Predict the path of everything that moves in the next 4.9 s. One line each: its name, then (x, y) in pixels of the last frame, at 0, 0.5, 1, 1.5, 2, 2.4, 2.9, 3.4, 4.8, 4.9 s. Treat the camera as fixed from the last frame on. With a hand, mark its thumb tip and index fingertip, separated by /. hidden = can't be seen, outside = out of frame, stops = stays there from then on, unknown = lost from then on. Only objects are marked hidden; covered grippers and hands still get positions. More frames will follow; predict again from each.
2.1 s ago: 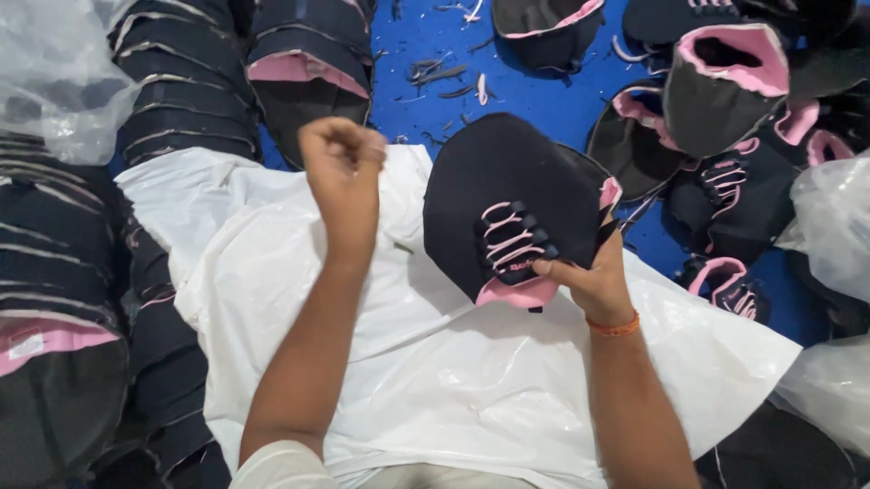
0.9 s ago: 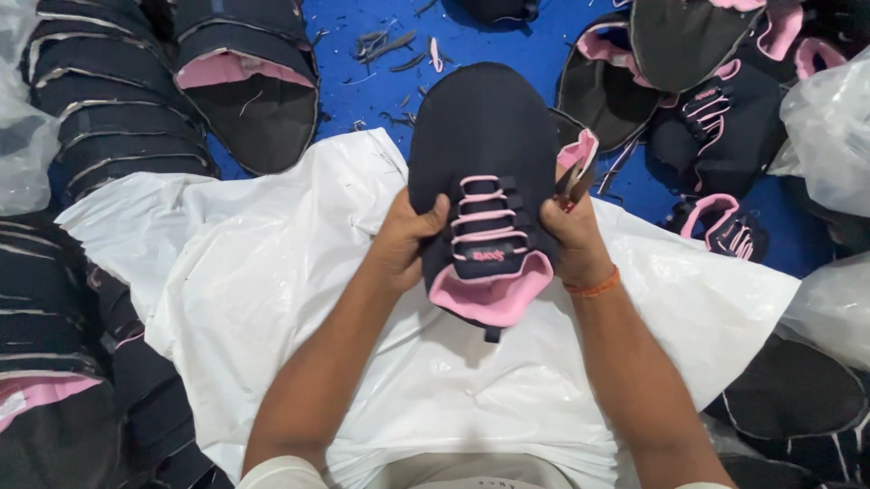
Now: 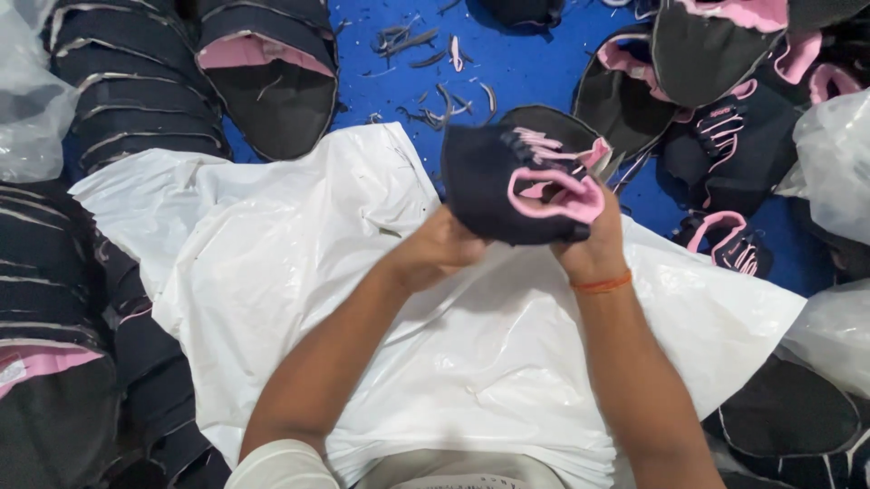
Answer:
navy shoe upper with pink lining: (519, 185) (422, 226) (512, 207) (531, 238) (519, 239) (519, 238) (452, 221) (220, 187) (283, 144) (283, 144)
navy shoe upper with pink lining: (560, 126) (560, 126) (560, 126) (560, 126) (560, 126) (560, 126) (560, 126) (560, 126) (706, 179) (780, 215)
thread snips with red handle: hidden hidden hidden (647, 218) (640, 221) (641, 227) (585, 183) (560, 192) (603, 184) (615, 188)
left hand: (470, 232)/(498, 182) (444, 156)/(462, 148) (430, 184)/(393, 149) (469, 233)/(484, 176) (468, 235)/(479, 175) (462, 239)/(479, 175) (506, 253)/(489, 198) (311, 134)/(282, 115) (503, 155)/(502, 138) (495, 146)/(492, 118)
right hand: (581, 169)/(563, 160) (502, 220)/(533, 163) (582, 211)/(616, 160) (618, 236)/(612, 171) (606, 244)/(610, 172) (600, 254)/(611, 178) (529, 189)/(563, 158) (527, 180)/(525, 179) (590, 161)/(576, 163) (602, 163)/(589, 164)

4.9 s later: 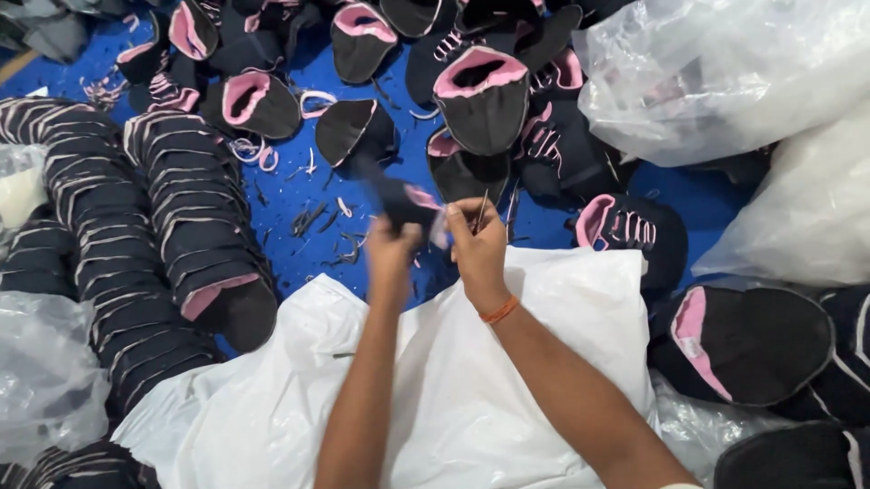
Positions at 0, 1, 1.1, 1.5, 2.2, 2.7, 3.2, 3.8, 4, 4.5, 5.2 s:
navy shoe upper with pink lining: (401, 201) (315, 271) (315, 270) (339, 235) (384, 195) (328, 260) (338, 261) (350, 264) (352, 266) (330, 264) (313, 267)
thread snips with red handle: (480, 217) (459, 258) (462, 252) (478, 239) (507, 220) (465, 241) (485, 239) (493, 238) (494, 239) (472, 234) (450, 254)
small pink fabric scrap: hidden hidden hidden (395, 332) (394, 294) (357, 296) (311, 300) stops
left hand: (416, 228)/(408, 211) (371, 301)/(369, 276) (370, 300)/(369, 276) (380, 283)/(359, 260) (398, 303)/(398, 301) (363, 297)/(379, 266) (375, 307)/(389, 277) (386, 319)/(396, 283) (388, 321)/(398, 286) (383, 319)/(398, 279) (332, 283)/(364, 259)
right hand: (452, 207)/(453, 211) (425, 287)/(426, 241) (428, 285)/(427, 241) (442, 251)/(449, 227) (474, 217)/(476, 217) (440, 253)/(441, 250) (460, 256)/(465, 244) (467, 258)/(471, 241) (470, 258)/(475, 243) (444, 246)/(442, 226) (434, 251)/(436, 255)

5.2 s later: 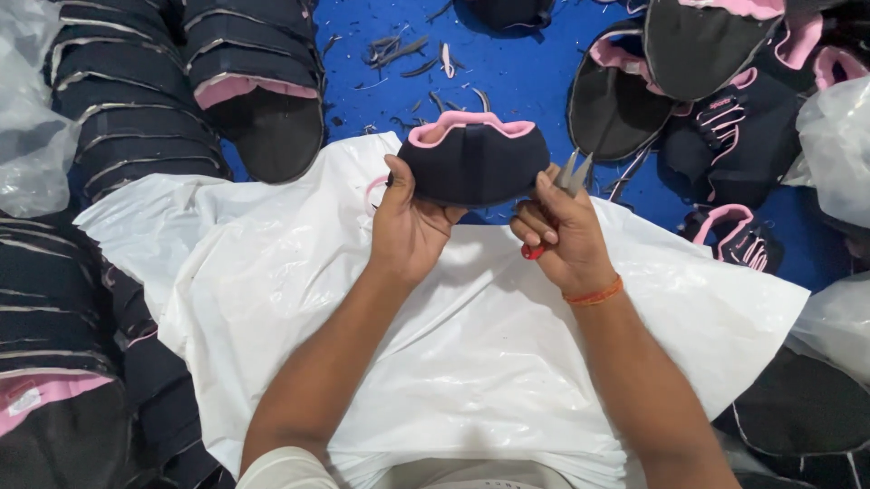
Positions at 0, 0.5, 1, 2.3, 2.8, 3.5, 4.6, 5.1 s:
navy shoe upper with pink lining: (473, 160) (474, 158) (495, 171) (487, 179) (454, 191) (440, 177) (494, 184) (531, 186)
thread snips with red handle: (565, 187) (575, 184) (587, 166) (582, 175) (538, 192) (477, 216) hidden hidden
left hand: (387, 159)/(437, 142) (382, 156)/(435, 139) (433, 171)/(418, 142) (458, 203)/(460, 177) (454, 194)/(442, 156) (451, 176)/(427, 143) (462, 203)/(445, 151) unknown
right hand: (545, 176)/(543, 180) (526, 189)/(544, 172) (547, 171)/(545, 149) (527, 199)/(533, 165) (509, 215)/(512, 180) (469, 231)/(483, 204) (472, 211)/(483, 201) (449, 191)/(449, 162)

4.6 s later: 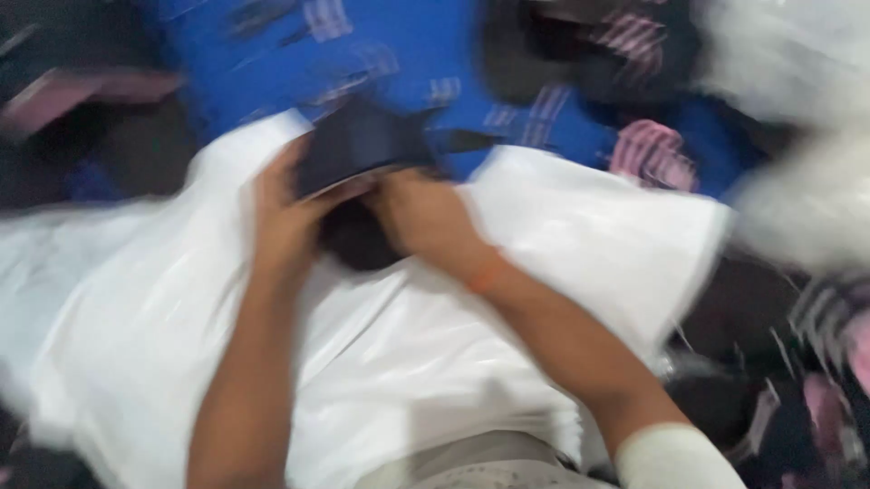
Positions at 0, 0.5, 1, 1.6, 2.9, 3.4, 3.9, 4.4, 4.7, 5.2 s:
navy shoe upper with pink lining: (364, 177) (380, 159) (350, 181) (361, 210) (418, 255) (439, 258) stops
navy shoe upper with pink lining: outside outside outside outside outside outside (445, 174) (444, 159) (418, 181) (404, 193)
thread snips with red handle: hidden hidden hidden hidden hidden hidden (540, 139) (557, 139) (533, 157) (510, 187)
right hand: (372, 197)/(380, 182) (341, 181)/(328, 149) (355, 187)/(332, 160) (369, 216)/(385, 199) (402, 197)/(410, 173) (538, 83)/(575, 74) (468, 164)/(491, 123) (474, 168)/(500, 124) (453, 198)/(481, 148) (430, 229)/(448, 161)

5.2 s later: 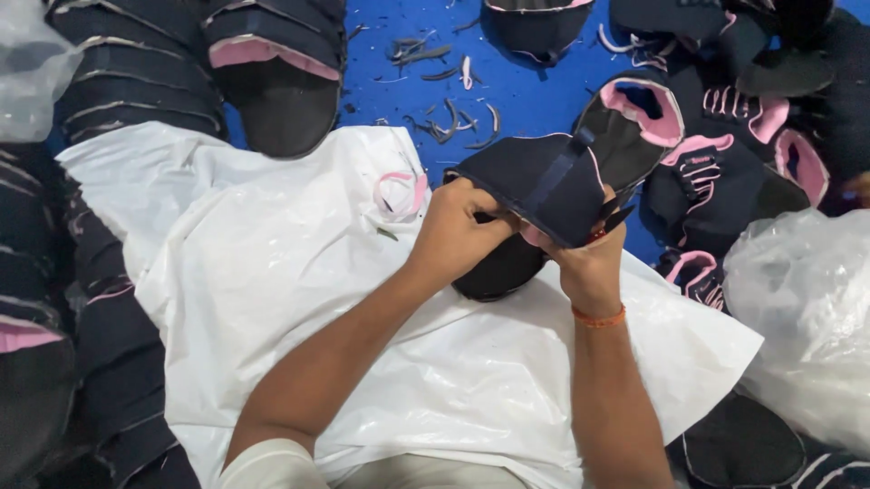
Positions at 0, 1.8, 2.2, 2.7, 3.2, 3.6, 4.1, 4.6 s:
navy shoe upper with pink lining: (500, 272) (500, 272) (500, 272) (500, 272) (500, 255) (542, 244) (558, 240) (558, 236)
thread snips with red handle: (608, 221) (605, 193) (602, 182) (623, 195) (646, 210) (600, 223) (625, 223) (633, 223)
left hand: (518, 223)/(518, 208) outside (466, 233)/(460, 206) (452, 238)/(449, 236) (476, 226)/(458, 204) (480, 225)/(487, 183) (487, 247)/(496, 184) (492, 248)/(504, 188)
right hand: (527, 230)/(561, 185) (567, 185)/(572, 193) (569, 174)/(569, 183) (586, 198)/(589, 195) (605, 200)/(613, 200) (554, 234)/(588, 196) (563, 240)/(590, 195) (568, 243)/(599, 190)

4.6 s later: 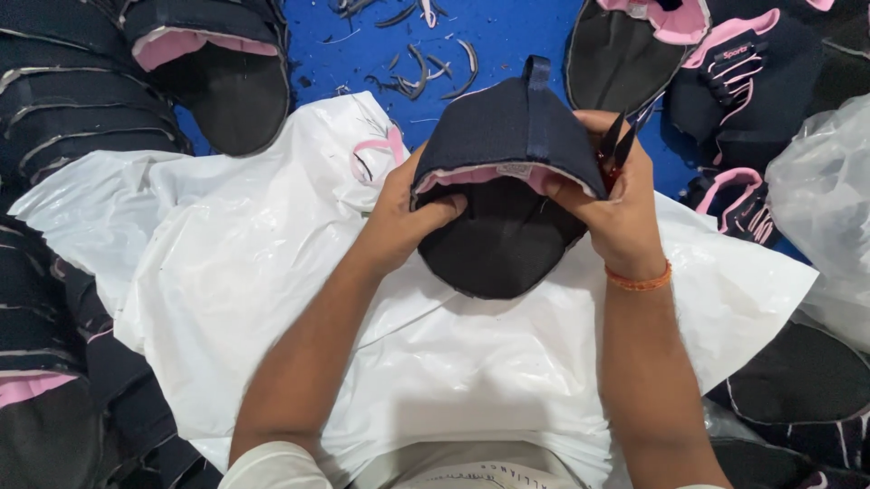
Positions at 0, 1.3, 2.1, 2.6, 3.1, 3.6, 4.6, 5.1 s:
navy shoe upper with pink lining: (506, 187) outside outside hidden hidden hidden hidden hidden
navy shoe upper with pink lining: (629, 48) (629, 48) (629, 48) (629, 48) (629, 72) (572, 198) (491, 212) (494, 209)
thread snips with red handle: (613, 153) hidden hidden (593, 158) (660, 152) (631, 160) (569, 175) (571, 175)
left hand: (458, 207)/(463, 138) (44, 363)/outside outside (453, 112)/(459, 75) (554, 66)/(545, 55) (443, 231)/(416, 133) (463, 219)/(441, 160) (463, 222)/(445, 162)
right hand: (543, 188)/(570, 121) (505, 140)/(501, 112) (488, 171)/(494, 159) (577, 134)/(573, 130) (635, 124)/(631, 122) (538, 176)/(542, 147) (493, 206)/(508, 170) (495, 209)/(513, 174)

